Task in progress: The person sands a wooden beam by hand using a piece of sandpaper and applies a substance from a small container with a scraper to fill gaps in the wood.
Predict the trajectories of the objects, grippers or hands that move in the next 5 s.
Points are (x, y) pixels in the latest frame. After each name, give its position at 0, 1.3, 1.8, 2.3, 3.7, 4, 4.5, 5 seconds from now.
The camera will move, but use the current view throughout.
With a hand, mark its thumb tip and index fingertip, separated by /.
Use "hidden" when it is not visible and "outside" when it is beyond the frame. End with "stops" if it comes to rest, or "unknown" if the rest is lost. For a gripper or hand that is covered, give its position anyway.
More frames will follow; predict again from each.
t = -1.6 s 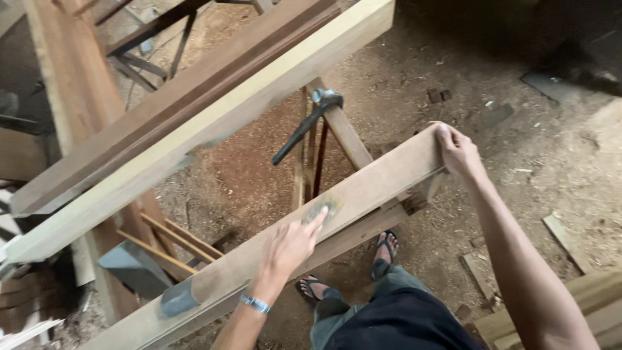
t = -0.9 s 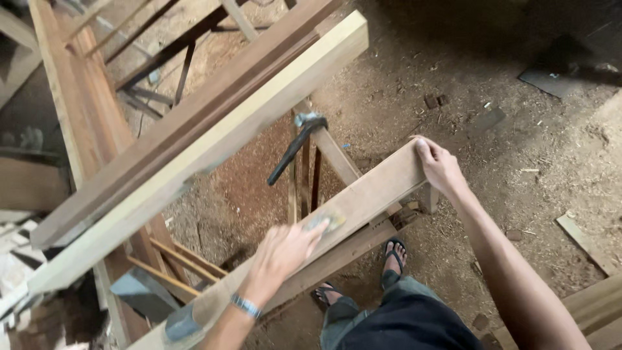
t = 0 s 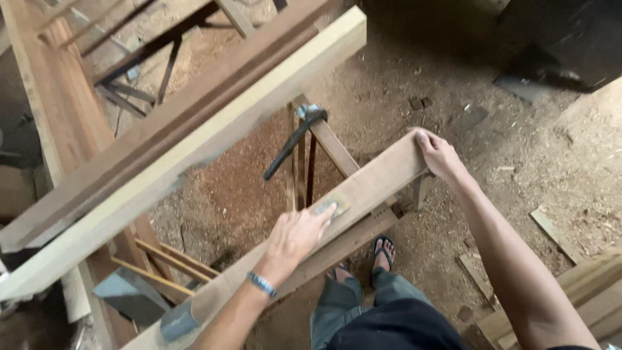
metal putty scraper with dark handle: (321, 212) (342, 193) (346, 185) (348, 185) (340, 202) (357, 186) (361, 177) (376, 169)
left hand: (326, 220)/(334, 205) (340, 201)/(349, 188) (343, 201)/(353, 183) (344, 200)/(353, 182) (341, 214)/(349, 197) (359, 197)/(365, 178) (362, 190)/(369, 173) (382, 182)/(383, 163)
right hand: (420, 135)/(414, 132) (413, 141)/(403, 144) (437, 152)/(411, 149) (435, 152)/(414, 148) (437, 155)/(421, 154) (436, 157)/(420, 158) (436, 157)/(420, 154) (433, 153)/(416, 150)

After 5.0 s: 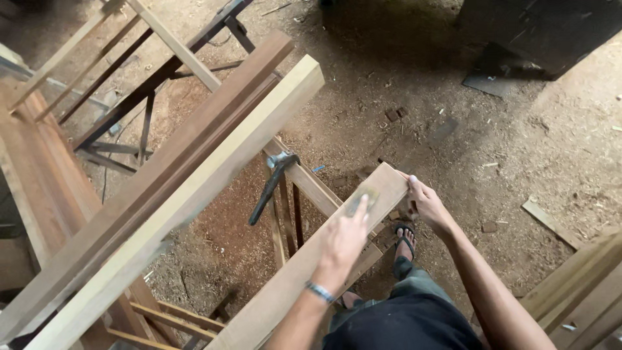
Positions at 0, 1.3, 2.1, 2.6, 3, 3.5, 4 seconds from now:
metal putty scraper with dark handle: (357, 207) (397, 226) (424, 250) (413, 191) (413, 184) (377, 181) (379, 185)
left hand: (365, 221)/(362, 199) (238, 328)/(215, 306) (158, 324)/(139, 305) (184, 318)/(164, 302) (197, 320)/(176, 309) (232, 301)/(231, 298) (231, 308)/(229, 305)
right hand: (412, 179)/(396, 176) (393, 230)/(385, 230) (417, 255)/(409, 253) (421, 194)/(407, 198) (422, 196)/(415, 167) (411, 173)/(377, 189) (403, 189)/(383, 182)

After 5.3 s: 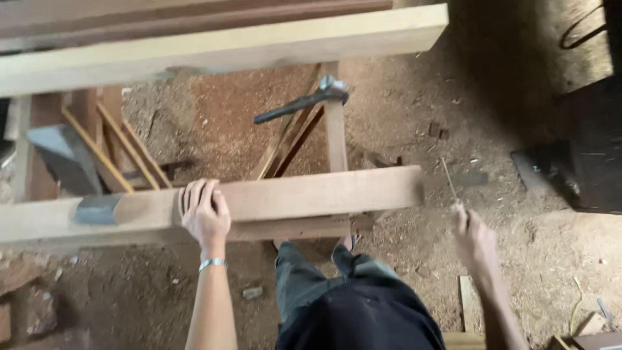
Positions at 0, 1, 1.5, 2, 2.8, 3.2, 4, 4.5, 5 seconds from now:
metal putty scraper with dark handle: (456, 197) (384, 211) (381, 210) (369, 224) (295, 239) (264, 257) (273, 262) (311, 271) (269, 254)
left hand: (218, 189)/(219, 181) (220, 190)/(220, 183) (220, 191)/(221, 183) (220, 190)/(221, 183) (221, 240)/(214, 186) (229, 233)/(222, 183) stops
right hand: (458, 210)/(458, 210) (383, 217)/(392, 217) (387, 232)/(385, 231) (371, 245)/(379, 238) (288, 261)/(302, 253) (257, 271)/(273, 263) (271, 268)/(290, 283) (306, 275)/(311, 292) (259, 264)/(282, 254)

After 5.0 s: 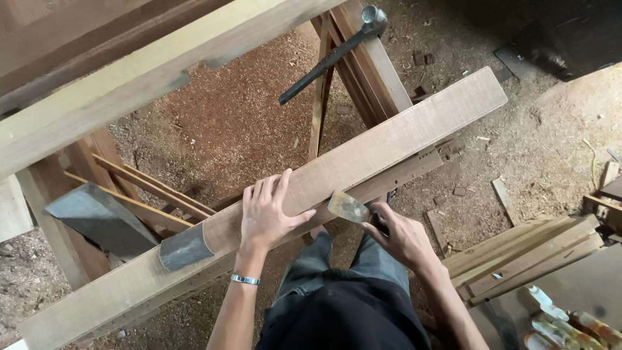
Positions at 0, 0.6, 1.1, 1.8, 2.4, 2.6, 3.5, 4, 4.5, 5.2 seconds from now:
metal putty scraper with dark handle: (365, 216) (354, 221) (361, 213) (371, 207) (374, 203) (383, 199) (402, 180) (407, 178) (413, 173) (436, 154)
left hand: (315, 215)/(287, 170) (316, 216)/(287, 169) (316, 216)/(286, 170) (315, 216)/(286, 169) (314, 214)/(285, 169) (315, 214)/(287, 168) (294, 177)/(281, 170) (293, 179)/(278, 175) (290, 177)/(279, 175) (266, 170)/(254, 185)
right hand: (365, 228)/(375, 211) (347, 221)/(344, 224) (357, 215)/(357, 224) (369, 211)/(366, 221) (372, 205)/(374, 214) (380, 198)/(383, 209) (398, 182)/(400, 193) (405, 180)/(409, 192) (411, 174)/(416, 185) (438, 158)/(438, 168)

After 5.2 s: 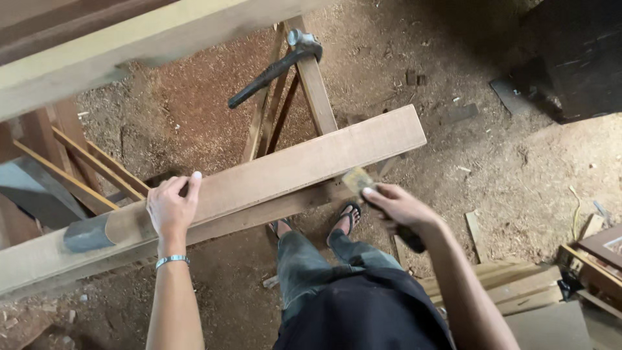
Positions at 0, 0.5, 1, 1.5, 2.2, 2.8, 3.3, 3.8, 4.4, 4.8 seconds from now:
metal putty scraper with dark handle: (369, 192) (393, 189) (407, 182) (460, 213) (314, 226) (195, 241) (190, 243) (186, 240) (182, 245) (188, 239)
left hand: (201, 176)/(192, 186) (198, 177)/(189, 188) (195, 177)/(186, 189) (196, 177)/(187, 184) (311, 240)/(308, 234) (196, 248)/(188, 251) (190, 250)/(182, 249) (187, 242)/(178, 241) (184, 247)/(173, 248) (193, 245)/(181, 246)
right hand: (369, 197)/(370, 206) (388, 189)/(391, 200) (409, 185)/(402, 193) (463, 190)/(450, 194) (342, 221)/(336, 207) (415, 151)/(426, 132) stops

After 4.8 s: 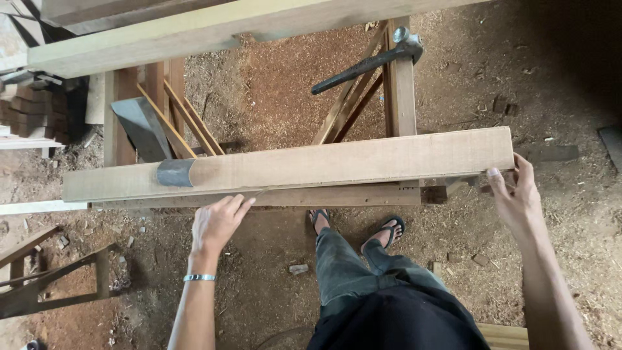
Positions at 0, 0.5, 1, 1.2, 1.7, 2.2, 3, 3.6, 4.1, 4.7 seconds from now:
metal putty scraper with dark handle: (249, 197) (264, 190) (250, 194) (254, 190) (297, 180) (280, 190) (272, 190) (267, 194) (294, 189) (313, 187)
left hand: (251, 204)/(241, 202) (267, 198)/(255, 198) (251, 200)/(239, 201) (255, 195)/(242, 194) (297, 186)/(289, 180) (284, 194)/(270, 194) (280, 197)/(262, 200) (279, 197)/(262, 197) (290, 193)/(284, 188) (322, 191)/(302, 194)

